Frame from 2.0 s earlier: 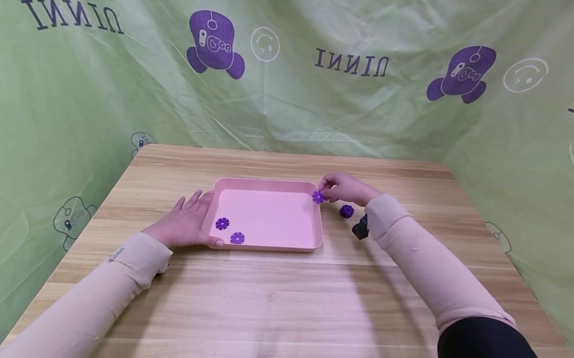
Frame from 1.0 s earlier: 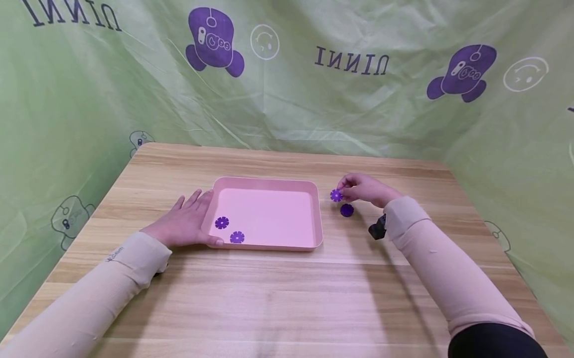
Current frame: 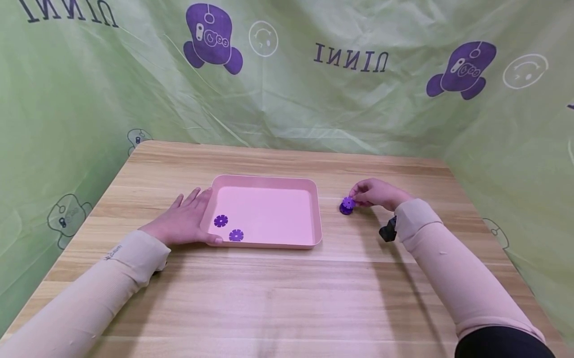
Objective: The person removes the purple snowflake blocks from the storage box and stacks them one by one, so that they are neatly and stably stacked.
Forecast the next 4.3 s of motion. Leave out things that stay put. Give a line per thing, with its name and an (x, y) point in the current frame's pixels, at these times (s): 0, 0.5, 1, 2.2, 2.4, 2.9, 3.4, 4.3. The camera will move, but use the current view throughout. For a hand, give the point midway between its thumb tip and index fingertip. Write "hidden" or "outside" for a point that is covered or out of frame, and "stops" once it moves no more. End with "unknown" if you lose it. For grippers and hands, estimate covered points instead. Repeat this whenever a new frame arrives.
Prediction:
right hand: (353, 200) (353, 202) (353, 202) (335, 191) (323, 187) (288, 186) (248, 195) (221, 224)

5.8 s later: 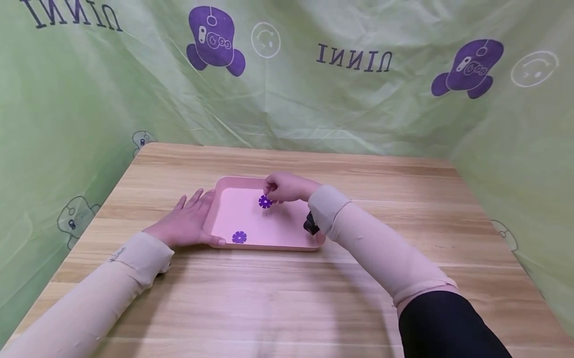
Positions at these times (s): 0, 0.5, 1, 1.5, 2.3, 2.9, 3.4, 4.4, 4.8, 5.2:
purple snowflake block: (265, 202) (288, 200) (303, 198) (319, 197) (341, 195) (352, 202) (351, 206) stops
right hand: (268, 198) (291, 197) (307, 195) (322, 194) (346, 194) (358, 200) (358, 203) (357, 203) (357, 200) (344, 195)

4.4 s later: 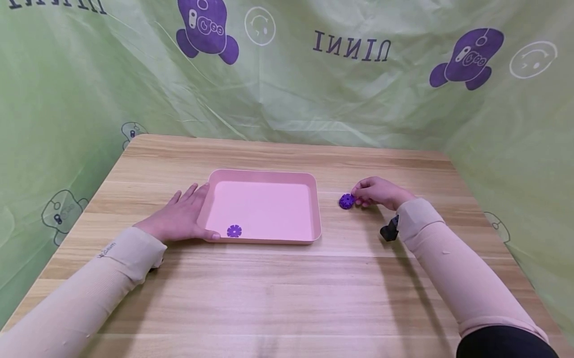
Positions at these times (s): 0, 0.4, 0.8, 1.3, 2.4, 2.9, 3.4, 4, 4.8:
purple snowflake block: (234, 231) (234, 231) (234, 231) (234, 231) (234, 231) (232, 233) (237, 233) (256, 210) (287, 192)
right hand: (353, 196) (353, 193) (340, 187) (312, 184) (233, 226) (231, 233) (236, 230) (259, 206) (290, 190)

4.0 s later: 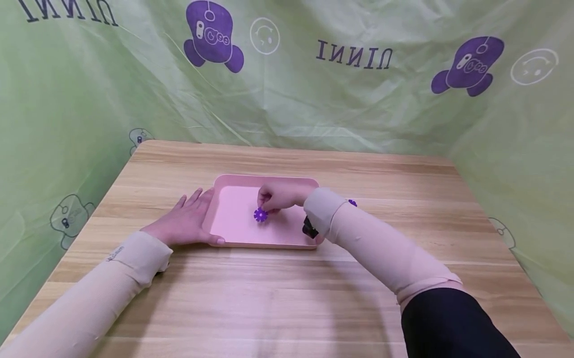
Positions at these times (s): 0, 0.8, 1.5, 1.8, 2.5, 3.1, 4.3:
purple snowflake block: (260, 215) (291, 197) (318, 191) (334, 191) (351, 199) (350, 204) (349, 208)
right hand: (263, 211) (294, 195) (323, 189) (340, 189) (356, 197) (358, 202) (347, 204)

